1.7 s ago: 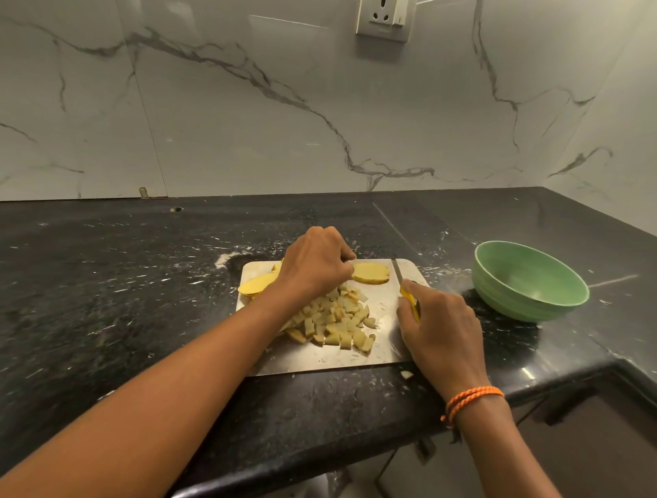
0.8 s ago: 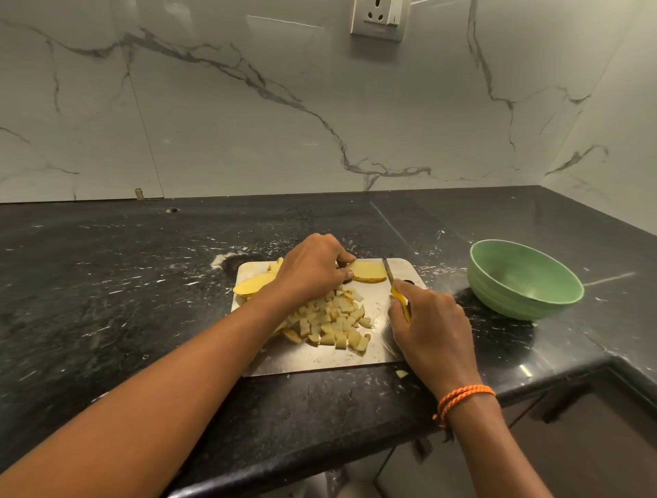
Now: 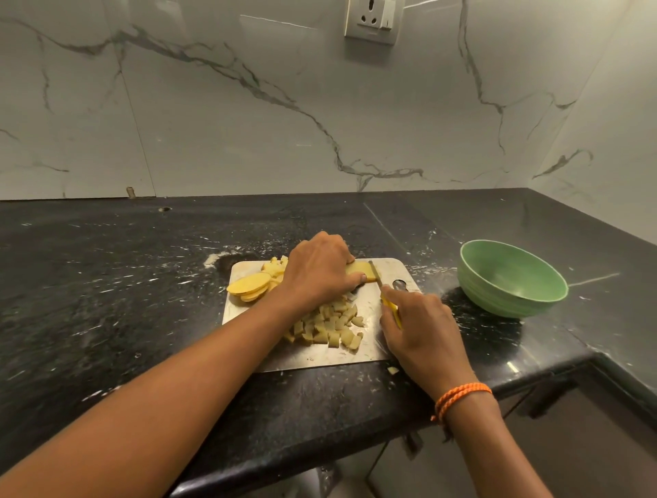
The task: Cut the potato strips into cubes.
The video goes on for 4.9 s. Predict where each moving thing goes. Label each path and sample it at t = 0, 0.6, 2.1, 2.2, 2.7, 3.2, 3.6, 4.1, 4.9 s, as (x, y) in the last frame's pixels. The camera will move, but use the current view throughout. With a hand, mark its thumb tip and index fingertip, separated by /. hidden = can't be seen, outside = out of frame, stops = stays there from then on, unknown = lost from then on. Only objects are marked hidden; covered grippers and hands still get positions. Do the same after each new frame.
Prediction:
yellow-handled knife: (385, 295) (375, 287) (382, 294) (373, 289) (360, 289) (412, 273) (380, 295) (371, 292) (378, 290)
bunch of potato strips: (361, 270) (358, 269) (357, 269) (356, 269) (359, 269) (357, 269) (340, 280) hidden hidden
left hand: (368, 270)/(347, 253) (361, 268)/(344, 257) (352, 262)/(337, 250) (342, 259)/(333, 248) (349, 264)/(333, 256) (338, 252)/(335, 256) (315, 252)/(337, 254) (276, 243)/(295, 253) (265, 273)/(277, 260)
right hand: (383, 303)/(382, 289) (375, 293)/(373, 279) (384, 310)/(381, 282) (372, 300)/(368, 275) (358, 293)/(353, 277) (415, 281)/(412, 260) (390, 307)/(380, 279) (382, 301)/(377, 278) (385, 297)/(384, 277)

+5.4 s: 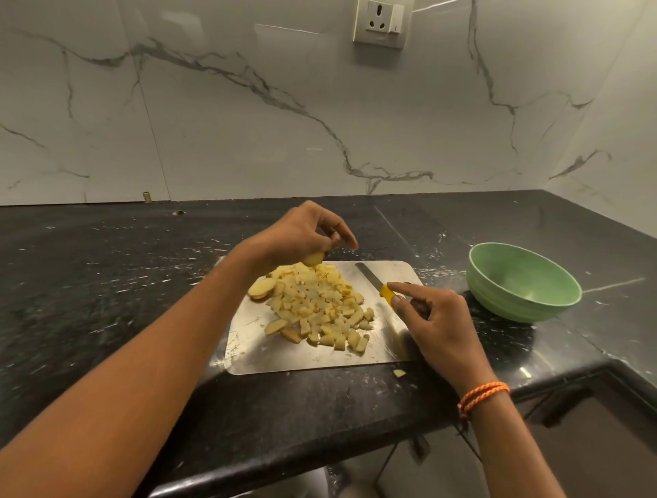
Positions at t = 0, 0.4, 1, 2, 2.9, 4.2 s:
yellow-handled knife: (386, 293) (401, 285) (397, 290) (391, 283) (398, 297) (375, 282)
stack of large potato slices: (313, 257) (365, 275) (362, 277) (367, 270) (370, 272) (364, 272)
left hand: (336, 242)/(355, 245) (360, 250)/(392, 249) (358, 281)/(370, 263) (373, 274)/(366, 251) (371, 271)/(357, 257) (361, 267)/(356, 255)
right hand: (395, 298)/(393, 278) (408, 290)/(409, 272) (398, 300)/(401, 278) (389, 291)/(387, 277) (395, 314)/(395, 279) (375, 291)/(369, 265)

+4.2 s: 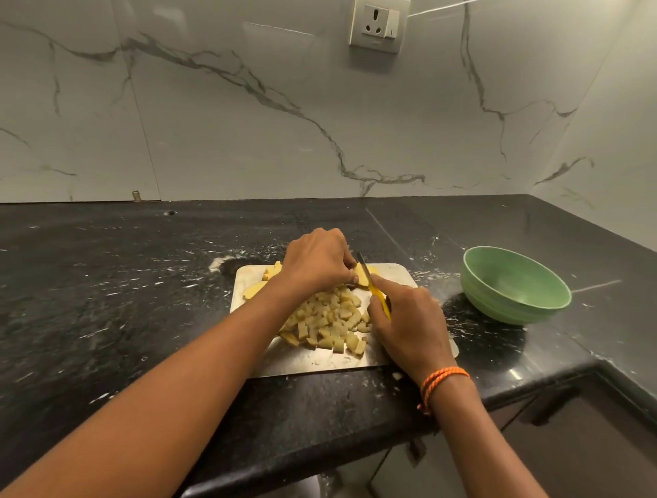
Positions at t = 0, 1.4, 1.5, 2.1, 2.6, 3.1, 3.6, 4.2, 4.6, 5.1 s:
yellow-handled knife: (373, 285) (414, 288) (415, 285) (410, 294) (407, 294) (401, 288) (394, 292) (389, 290) (389, 296) (403, 297)
left hand: (357, 270)/(352, 257) (351, 279)/(378, 256) (352, 283)/(390, 264) (355, 278)/(386, 265) (362, 280)/(383, 265) (365, 281)/(361, 261) (352, 276)/(353, 261) (376, 279)/(365, 257) (377, 279)/(363, 262) (373, 280)/(359, 261)
right hand: (373, 294)/(366, 268) (415, 294)/(416, 272) (415, 291)/(415, 271) (411, 297)/(413, 278) (408, 300)/(408, 279) (400, 296)/(404, 287) (391, 296)/(390, 281) (388, 302)/(386, 276) (388, 306)/(383, 288) (403, 314)/(403, 284)

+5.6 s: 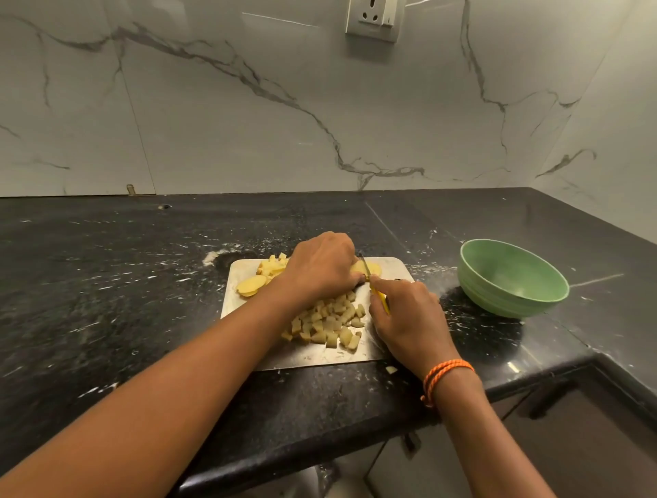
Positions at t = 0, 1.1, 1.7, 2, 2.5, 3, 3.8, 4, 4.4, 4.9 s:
yellow-handled knife: (374, 286) (371, 277) (369, 290) (382, 317) (361, 279) (365, 288) (373, 289) (377, 293) (394, 284) (390, 287)
stack of large potato slices: (364, 269) (360, 267) (365, 270) (364, 270) (359, 268) (364, 270) (346, 281) hidden hidden hidden
left hand: (365, 270)/(344, 262) (357, 271)/(347, 255) (356, 269)/(347, 256) (356, 266)/(344, 254) (340, 256)/(336, 248) (351, 263)/(338, 255) (326, 249)/(346, 251) (320, 250)/(341, 258) (312, 243)/(332, 243) (255, 298)/(252, 276)
right hand: (373, 293)/(369, 275) (369, 287)/(365, 261) (365, 295)/(361, 276) (380, 329)/(376, 297) (359, 289)/(356, 262) (365, 295)/(359, 276) (382, 300)/(374, 276) (387, 303)/(380, 277) (404, 292)/(400, 272) (398, 295)/(397, 275)

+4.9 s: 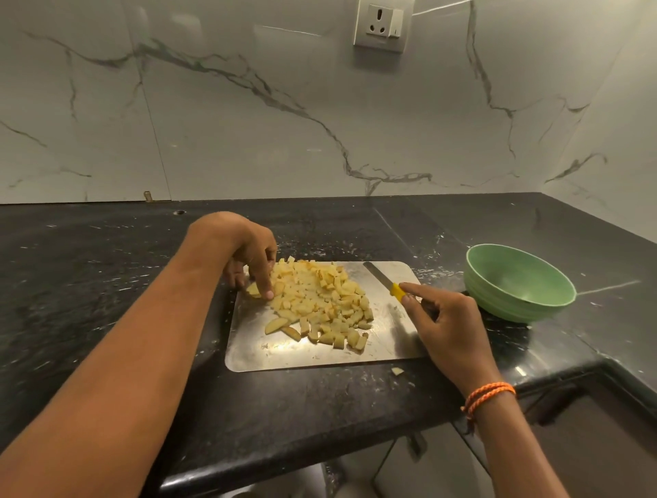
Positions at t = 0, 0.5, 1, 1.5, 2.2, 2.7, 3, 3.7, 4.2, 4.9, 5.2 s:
yellow-handled knife: (396, 291) (396, 292) (395, 292) (399, 290) (392, 293) (390, 303) (405, 309) (385, 303) (417, 301) (390, 289) (396, 311)
stack of small potato slices: (256, 289) (257, 273) (272, 244) (364, 244) (371, 279) (371, 282) (373, 277) (373, 277) (373, 275) (378, 274) (378, 275)
left hand: (265, 300)/(263, 278) (261, 283)/(271, 266) (275, 259)/(295, 256) (373, 253)/(393, 235) (378, 282)/(374, 263) (379, 273)/(365, 258) (373, 269)/(363, 256) (367, 268)/(359, 257) (358, 263)/(375, 259) (375, 265)/(367, 260) (376, 263)/(365, 260)
right hand: (404, 298)/(403, 279) (405, 299)/(403, 279) (404, 300)/(403, 281) (408, 294)/(405, 279) (388, 298)/(390, 274) (390, 311)/(386, 283) (405, 325)/(404, 292) (384, 312)/(379, 283) (417, 314)/(421, 285) (389, 294)/(386, 268) (393, 320)/(388, 293)

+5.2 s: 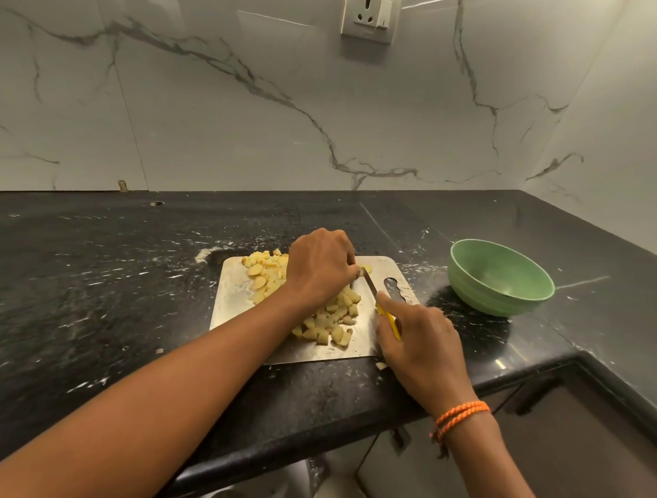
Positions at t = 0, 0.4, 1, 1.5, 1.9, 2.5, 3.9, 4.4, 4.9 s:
yellow-handled knife: (381, 306) (375, 281) (378, 305) (374, 286) (382, 283) (382, 287) (383, 288) (395, 310) (387, 285)
leftover potato strips: hidden hidden hidden (265, 323) (265, 323) (265, 313) (361, 271) (361, 281) (361, 281)
left hand: (361, 258)/(350, 254) (341, 247)/(338, 245) (351, 262)/(343, 254) (317, 227)/(335, 237) (276, 299)/(270, 292) (264, 298)/(275, 286) (362, 265)/(361, 260) (354, 269)/(358, 265) (257, 272)/(255, 262)
right hand: (378, 315)/(373, 288) (373, 293)/(374, 264) (379, 316)/(374, 288) (381, 295)/(377, 274) (388, 292)/(387, 273) (389, 294)/(387, 275) (385, 298)/(383, 276) (404, 321)/(400, 299) (393, 291)/(391, 276)

